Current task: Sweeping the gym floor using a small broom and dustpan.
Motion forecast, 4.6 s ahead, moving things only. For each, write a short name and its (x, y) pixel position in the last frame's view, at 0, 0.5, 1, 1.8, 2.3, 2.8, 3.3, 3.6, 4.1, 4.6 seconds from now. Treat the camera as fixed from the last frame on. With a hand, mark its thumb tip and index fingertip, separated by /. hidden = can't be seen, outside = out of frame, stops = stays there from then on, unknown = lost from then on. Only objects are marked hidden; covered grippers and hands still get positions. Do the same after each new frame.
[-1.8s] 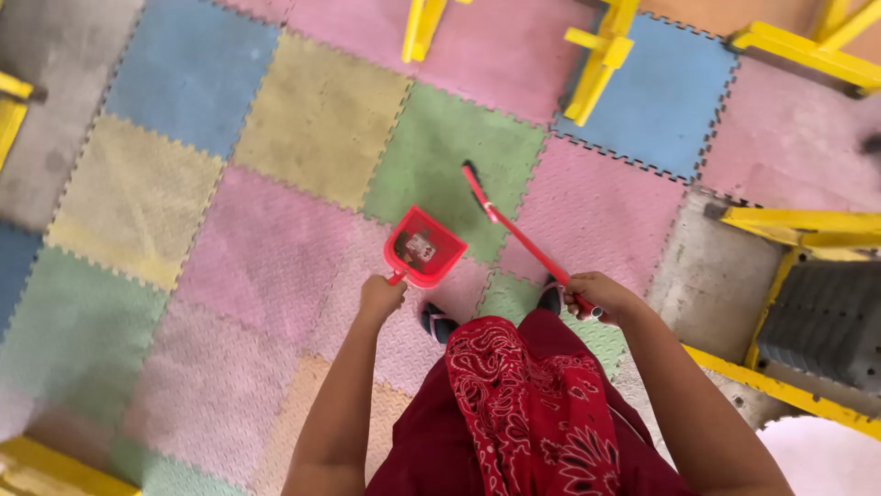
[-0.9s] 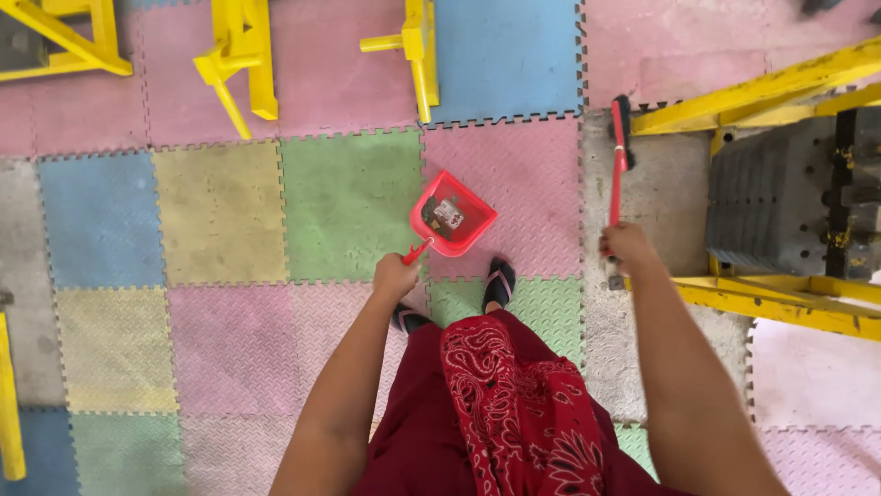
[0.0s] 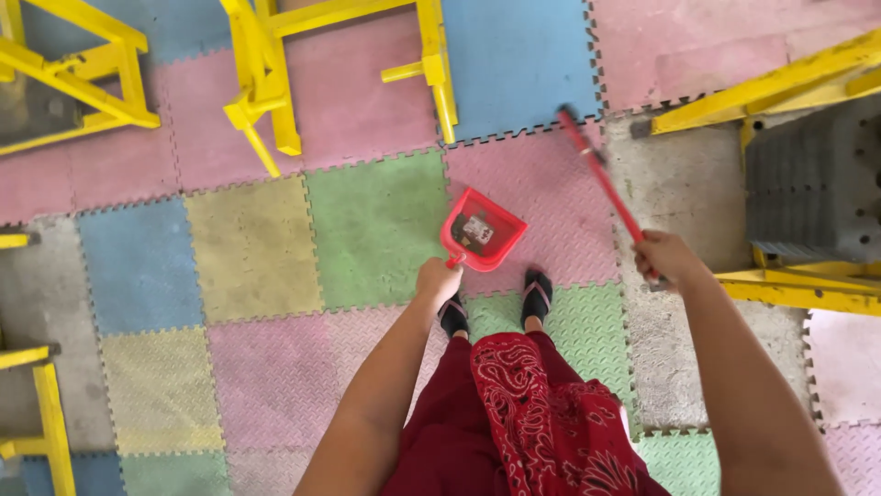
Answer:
red long-handled dustpan: (482, 230) (469, 237) (471, 241) (460, 255) (493, 275) (576, 321) (659, 340) (657, 336) (590, 302) (443, 242)
small red broom with black bristles: (608, 186) (498, 256) (612, 233) (489, 263) (579, 335) (675, 414) (815, 476) (693, 400) (624, 366) (610, 265)
left hand: (459, 262)/(447, 273) (456, 263)/(449, 269) (453, 263)/(448, 269) (440, 279)/(427, 294) (452, 294)/(438, 302) (511, 319)/(497, 324) (600, 334)/(584, 327) (615, 333)/(597, 320) (528, 298)/(514, 296) (406, 279)/(397, 286)
right hand: (632, 245)/(630, 247) (520, 326)/(521, 316) (644, 309)/(639, 300) (538, 349)/(534, 326) (570, 399)/(564, 405) (676, 462)/(676, 473) (756, 494)/(751, 494) (627, 440)/(621, 439) (616, 458)/(611, 438) (619, 293)/(628, 303)

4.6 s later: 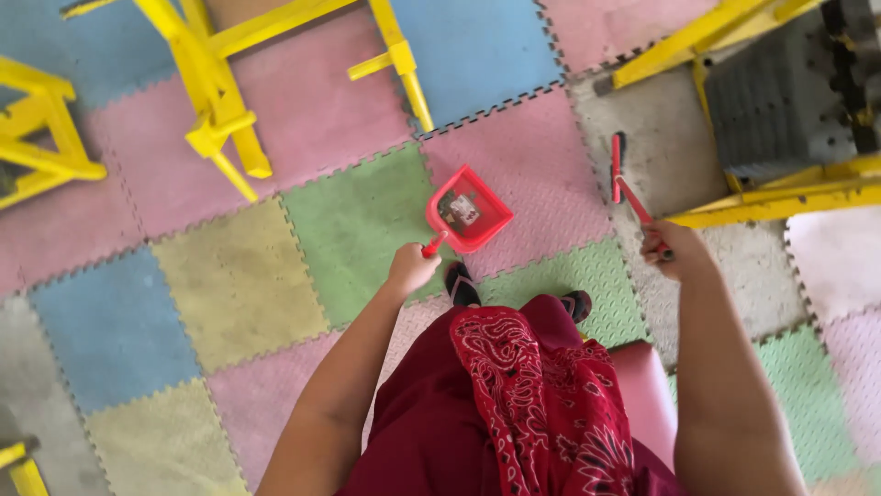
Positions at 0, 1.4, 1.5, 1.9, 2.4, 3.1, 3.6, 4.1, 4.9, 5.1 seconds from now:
red long-handled dustpan: (467, 211) (308, 209) (290, 203) (240, 168) (232, 123) (238, 108) (228, 102) (233, 131) (236, 164) (231, 166)
small red broom with black bristles: (632, 198) (355, 167) (336, 163) (282, 115) (225, 9) (257, 72) outside (277, 117) (265, 146) (248, 128)
left hand: (437, 256)/(429, 265) (322, 270)/(333, 279) (302, 260)/(313, 271) (250, 223)/(262, 233) (245, 153)/(263, 171) (255, 133)/(268, 155) (232, 137)/(243, 159) (235, 151)/(242, 161) (246, 193)/(248, 204) (240, 222)/(247, 230)
right hand: (647, 223)/(658, 231) (447, 187)/(434, 178) (423, 184)/(413, 176) (352, 149)/(348, 140) (294, 18)/(298, 25) (316, 74)/(316, 75) outside (327, 125)/(334, 130) (319, 161)/(310, 162) (312, 126)/(312, 132)

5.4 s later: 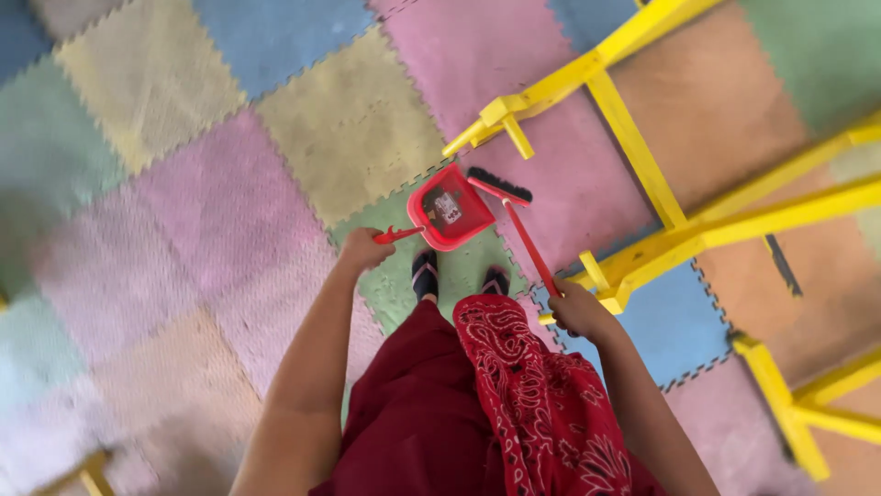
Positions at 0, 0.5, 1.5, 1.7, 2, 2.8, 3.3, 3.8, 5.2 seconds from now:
red long-handled dustpan: (450, 208) (393, 228) (284, 104) (296, 74) (330, 12) outside outside outside outside
small red broom with black bristles: (523, 234) (449, 212) (373, 86) (407, 49) outside (425, 21) outside (329, 11) outside
left hand: (392, 246)/(386, 243) (356, 272)/(344, 261) (254, 144)/(249, 136) (259, 109)/(256, 104) (286, 48)/(283, 46) outside/(323, 6) outside outside outside
right hand: (552, 300)/(546, 292) (492, 255)/(485, 241) (404, 132)/(405, 141) (428, 92)/(431, 101) (487, 24)/(486, 32) (420, 85)/(418, 92) (413, 58)/(417, 60) (318, 68)/(324, 69) outside

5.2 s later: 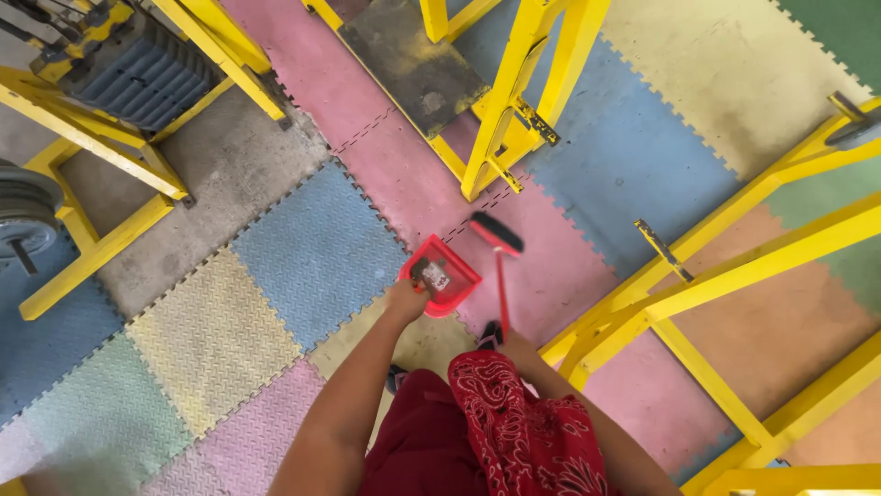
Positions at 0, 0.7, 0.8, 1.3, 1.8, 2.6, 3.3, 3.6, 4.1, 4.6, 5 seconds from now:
red long-handled dustpan: (439, 276) (417, 290) (415, 288) (404, 283) (395, 283) (404, 268) (530, 205) (542, 201) (551, 191) (589, 160) (629, 132)
small red broom with black bristles: (500, 276) (540, 285) (507, 300) (481, 301) (509, 309) (460, 288) (661, 176) (635, 195) (599, 207) (651, 177) (705, 138)
left hand: (427, 292)/(420, 289) (404, 300)/(398, 297) (400, 302)/(395, 298) (380, 291)/(375, 285) (373, 302)/(370, 292) (384, 272)/(378, 271) (501, 225)/(492, 223) (516, 220)/(506, 218) (534, 201)/(523, 198) (560, 172)/(550, 169) (591, 151)/(584, 148)
right hand: (494, 349)/(509, 340) (524, 339)/(522, 341) (493, 346)/(495, 350) (529, 378)/(525, 361) (488, 361)/(488, 369) (500, 327)/(500, 338) (677, 212)/(674, 222) (618, 249)/(622, 250) (621, 260)/(612, 254) (654, 222)/(655, 231) (713, 188)/(709, 192)

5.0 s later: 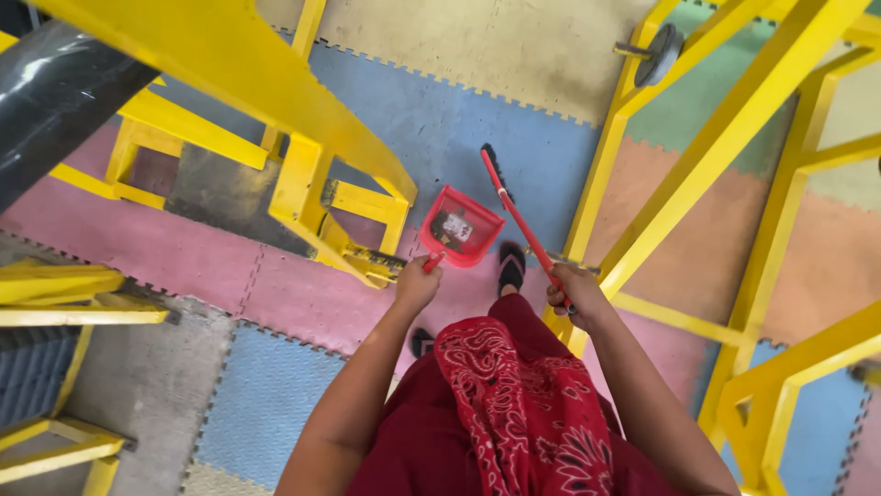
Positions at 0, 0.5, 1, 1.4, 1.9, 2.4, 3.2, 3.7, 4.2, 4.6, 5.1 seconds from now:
red long-handled dustpan: (461, 229) (474, 183) (476, 182) (471, 181) (457, 184) (448, 163) (473, 55) (473, 51) (465, 30) outside outside
small red broom with black bristles: (520, 223) (618, 99) (504, 184) (599, 117) (480, 199) (500, 136) outside (525, 55) outside outside (422, 23)
left hand: (438, 269)/(433, 261) (460, 218)/(454, 220) (463, 205)/(453, 210) (455, 205)/(446, 212) (447, 195)/(441, 205) (434, 175)/(429, 180) (449, 87)/(436, 90) (457, 72)/(442, 80) (430, 34)/(421, 44) (402, 5)/(390, 12) (379, 10)/(370, 20)
right hand: (552, 268)/(551, 271) (624, 134)/(628, 138) (558, 229)/(557, 224) (638, 156)/(629, 151) (503, 246)/(499, 231) (529, 185)/(530, 184) (624, 24)/(623, 30) (548, 118)/(549, 115) (610, 10)/(589, 18) outside (453, 67)/(450, 68)

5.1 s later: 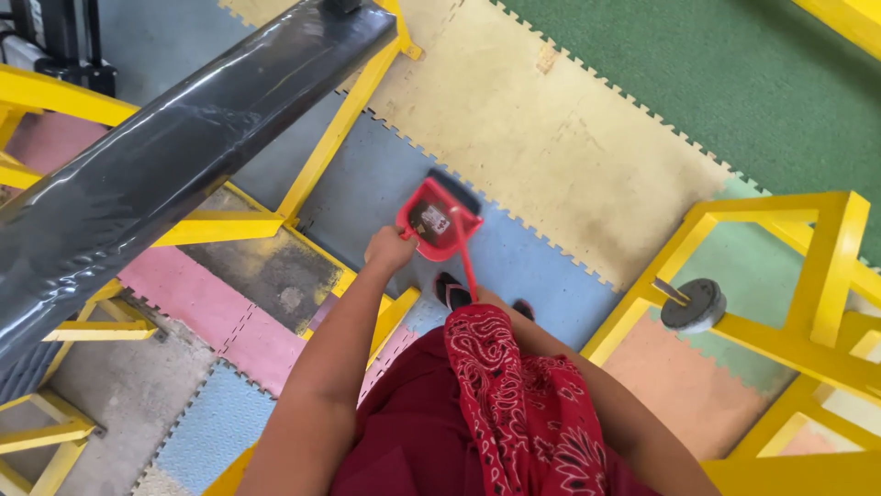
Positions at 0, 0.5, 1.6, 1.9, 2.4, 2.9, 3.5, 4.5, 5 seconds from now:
red long-handled dustpan: (438, 219) (431, 216) (449, 199) (440, 207) (382, 223) (368, 229) (381, 153) (373, 88) (356, 112)
small red broom with black bristles: (461, 241) (511, 193) (480, 179) (497, 150) (506, 88) (393, 219) (502, 8) (412, 72) (415, 73)
left hand: (415, 242)/(406, 234) (411, 246)/(400, 246) (445, 229)/(433, 239) (420, 243)/(412, 248) (379, 255)/(376, 261) (366, 257)/(364, 263) (359, 205)/(357, 207) (361, 109)/(356, 121) (352, 132)/(348, 146)
right hand: (476, 306)/(474, 296) (562, 218)/(569, 221) (533, 217)/(523, 214) (575, 146)/(557, 149) (533, 140)/(537, 134) (458, 250)/(448, 247) (541, 44)/(544, 37) (479, 99)/(470, 99) (439, 129)/(435, 127)

